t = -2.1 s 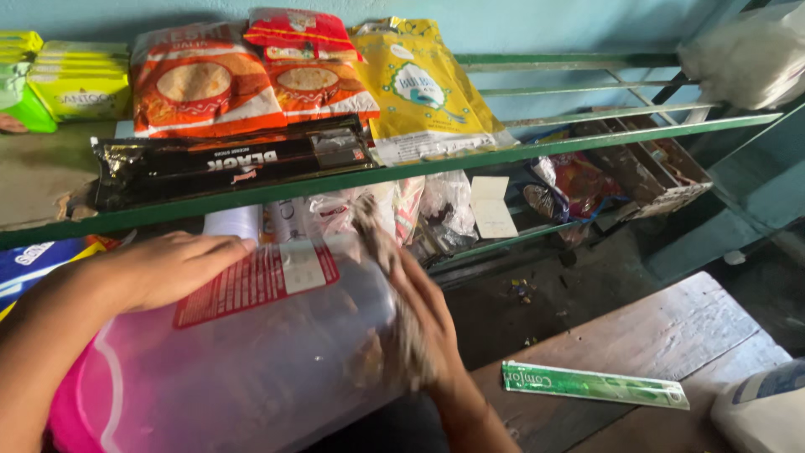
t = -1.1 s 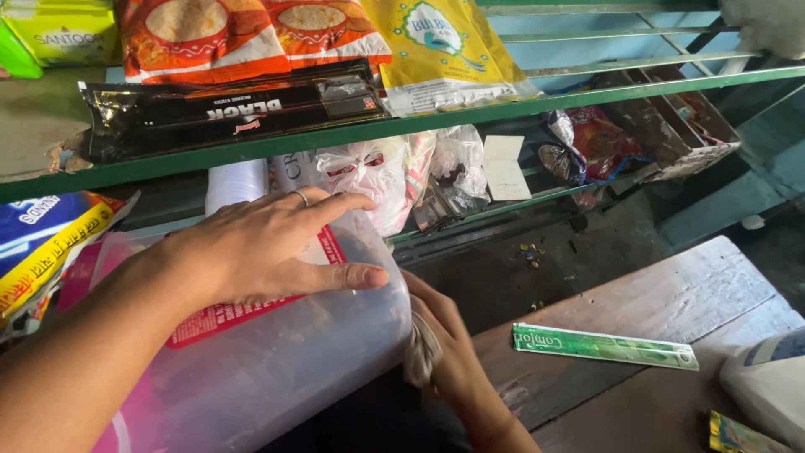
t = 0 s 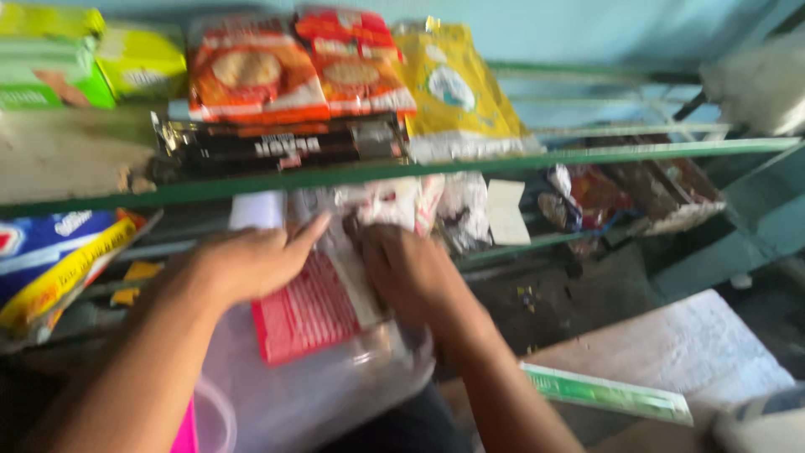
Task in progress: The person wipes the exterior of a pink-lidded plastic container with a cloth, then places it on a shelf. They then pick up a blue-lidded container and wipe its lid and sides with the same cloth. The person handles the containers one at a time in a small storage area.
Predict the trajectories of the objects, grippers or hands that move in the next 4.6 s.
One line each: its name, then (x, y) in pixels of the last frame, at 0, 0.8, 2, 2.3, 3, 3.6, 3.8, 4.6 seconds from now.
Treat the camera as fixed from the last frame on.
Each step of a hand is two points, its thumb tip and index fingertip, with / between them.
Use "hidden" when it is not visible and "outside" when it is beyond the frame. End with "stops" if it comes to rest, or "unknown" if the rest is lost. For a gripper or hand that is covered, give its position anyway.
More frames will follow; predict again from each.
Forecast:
clear plastic container with pink lid: (302, 352) (287, 329) (304, 337) (313, 337) (313, 350) (313, 328) (321, 325) (324, 340)
brownish wiping cloth: (367, 277) (371, 276) (374, 278) (338, 262) (384, 322) (360, 256) (394, 280) (333, 272)
left hand: (339, 228)/(311, 245) (159, 267)/(195, 268) (260, 245)/(252, 254) (257, 251)/(260, 243) (260, 250)/(257, 252) stops
right hand: (372, 258)/(362, 243) (371, 240)/(380, 251) (369, 283)/(355, 252) (358, 303)/(338, 266) (373, 277)/(359, 260) (374, 284)/(354, 252) (371, 246)/(363, 231) (332, 262)/(327, 239)

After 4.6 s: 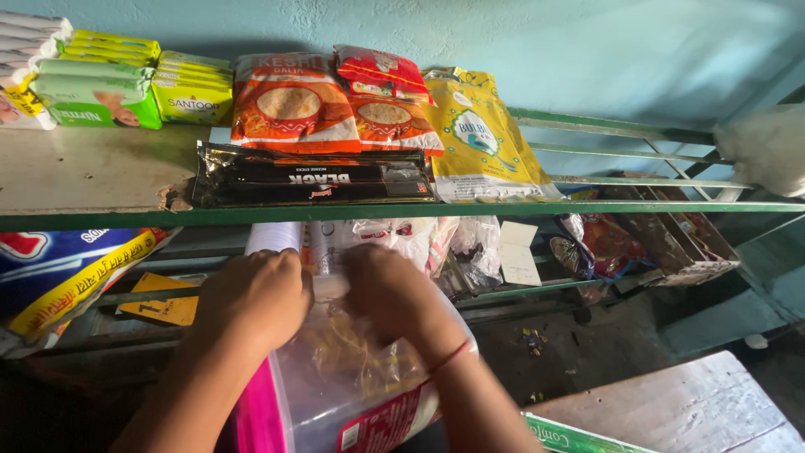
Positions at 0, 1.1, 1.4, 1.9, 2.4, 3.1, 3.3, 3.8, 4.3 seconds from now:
clear plastic container with pink lid: (346, 371) (332, 367) (344, 377) (346, 370) (334, 377) (336, 382) (348, 373) (339, 360) (318, 379)
brownish wiping cloth: (358, 302) (400, 334) (331, 333) (435, 332) (402, 338) (399, 320) (424, 322) (396, 321) hidden
left hand: (295, 278)/(286, 281) (293, 269)/(280, 283) (290, 269)/(280, 277) (292, 268)/(278, 278) (298, 276)/(287, 293) (297, 276)/(284, 298) (297, 283)/(285, 304) (240, 249)/(271, 273) (427, 213)/(364, 259)
right hand: (359, 292)/(355, 269) (396, 311)/(386, 285) (340, 311)/(333, 279) (413, 283)/(405, 272) (402, 325)/(387, 299) (413, 346)/(399, 312) (408, 276)/(398, 271) (402, 327)/(390, 284) (412, 318)/(397, 317)

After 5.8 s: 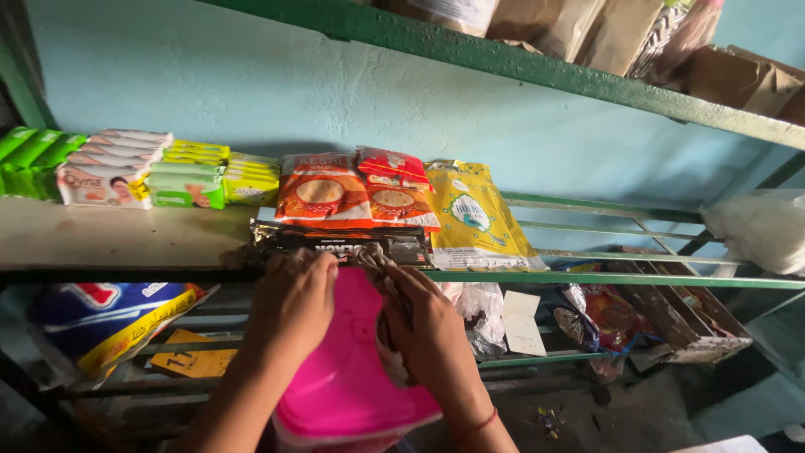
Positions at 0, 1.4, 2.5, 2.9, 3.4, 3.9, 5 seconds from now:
clear plastic container with pink lid: (352, 365) (315, 372) (295, 399) (301, 390) (298, 379) (296, 382) (399, 399)
brownish wiping cloth: (387, 321) (323, 299) (306, 318) (322, 338) (330, 344) (331, 354) (450, 383)
left hand: (333, 273)/(329, 272) (306, 311)/(306, 275) (289, 307)/(282, 268) (290, 307)/(284, 266) (290, 299)/(283, 261) (288, 300)/(280, 272) (391, 292)/(383, 304)
right hand: (388, 298)/(391, 270) (330, 342)/(329, 310) (304, 306)/(305, 260) (320, 330)/(323, 287) (325, 336)/(320, 303) (329, 339)/(325, 309) (441, 359)/(436, 326)

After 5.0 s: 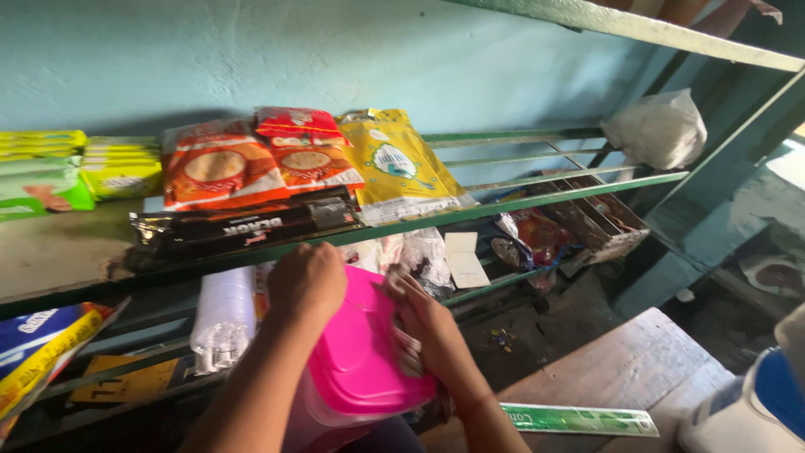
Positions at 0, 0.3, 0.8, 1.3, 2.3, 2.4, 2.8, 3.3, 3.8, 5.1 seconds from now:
clear plastic container with pink lid: (358, 359) (347, 366) (341, 362) (335, 367) (336, 364) (332, 365) (337, 358) (351, 344) (333, 359) (341, 370)
brownish wiping cloth: (406, 333) (364, 342) (353, 326) (345, 329) (356, 345) (353, 344) (368, 337) (332, 317) (365, 374) (412, 356)
left hand: (334, 254)/(328, 268) (346, 240)/(325, 275) (360, 234)/(332, 274) (354, 247)/(323, 271) (314, 261)/(313, 262) (313, 261)/(311, 265) (315, 257)/(309, 265) (324, 258)/(313, 266) (323, 259)/(313, 266) (321, 265)/(310, 274)
right hand: (394, 312)/(385, 280) (388, 374)/(377, 332) (374, 356)/(367, 316) (366, 358)/(357, 317) (355, 316)/(340, 290) (350, 316)/(330, 291) (363, 301)/(356, 278) (343, 354)/(325, 317) (367, 351)/(355, 321) (390, 310)/(384, 325)

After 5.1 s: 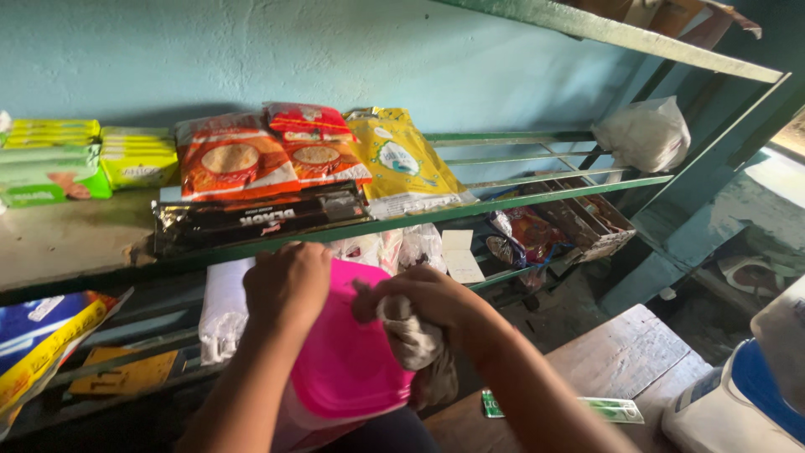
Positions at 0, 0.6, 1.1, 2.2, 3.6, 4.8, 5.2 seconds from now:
clear plastic container with pink lid: (346, 352) (346, 343) (340, 363) (329, 354) (295, 364) (319, 358) (323, 344)
brownish wiping cloth: (413, 340) (491, 368) (319, 296) (325, 287) (318, 316) (327, 292) (332, 359)
left hand: (327, 252)/(315, 262) (316, 247)/(304, 262) (310, 252)/(298, 260) (300, 245)/(292, 258) (257, 252)/(250, 258) (299, 252)/(292, 261) (301, 252)/(291, 266)
right hand: (392, 297)/(385, 311) (483, 324)/(465, 317) (320, 316)/(313, 280) (334, 278)/(322, 238) (305, 281)/(303, 257) (339, 302)/(338, 270) (347, 380)/(324, 343)

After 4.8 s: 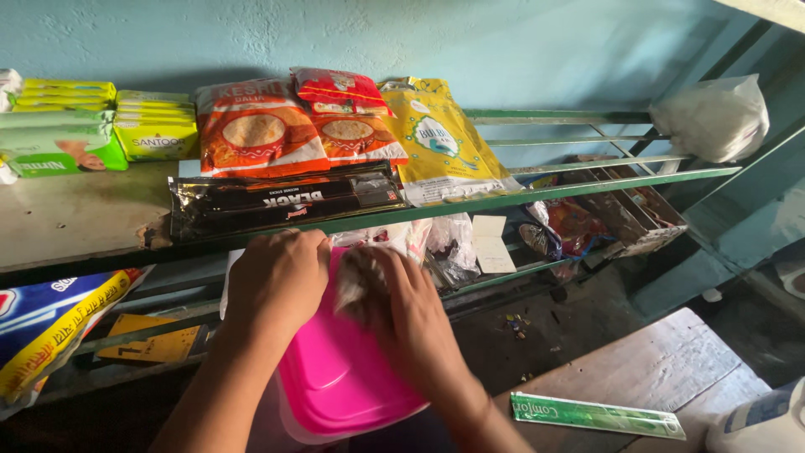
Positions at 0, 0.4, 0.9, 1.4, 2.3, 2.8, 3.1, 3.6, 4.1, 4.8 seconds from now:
clear plastic container with pink lid: (346, 359) (351, 344) (343, 335) (340, 331) (326, 350) (328, 342) (331, 346) (336, 350) (333, 344) (326, 353)
brownish wiping cloth: (358, 289) (363, 374) (308, 361) (294, 364) (322, 277) (324, 251) (334, 288) (326, 304) (378, 270) (296, 322)
left hand: (327, 240)/(320, 248) (331, 240)/(319, 254) (312, 235)/(296, 253) (301, 232)/(287, 250) (288, 229)/(277, 247) (282, 229)/(277, 241) (294, 234)/(282, 250) (302, 236)/(290, 253) (298, 233)/(287, 254) (290, 231)/(280, 250)
right hand: (371, 302)/(371, 265) (379, 398)/(355, 357) (334, 385)/(310, 358) (316, 379)/(299, 345) (320, 288)/(309, 262) (322, 274)/(321, 239) (333, 301)/(335, 276) (324, 321)/(312, 293) (369, 283)/(373, 264) (300, 330)/(296, 308)

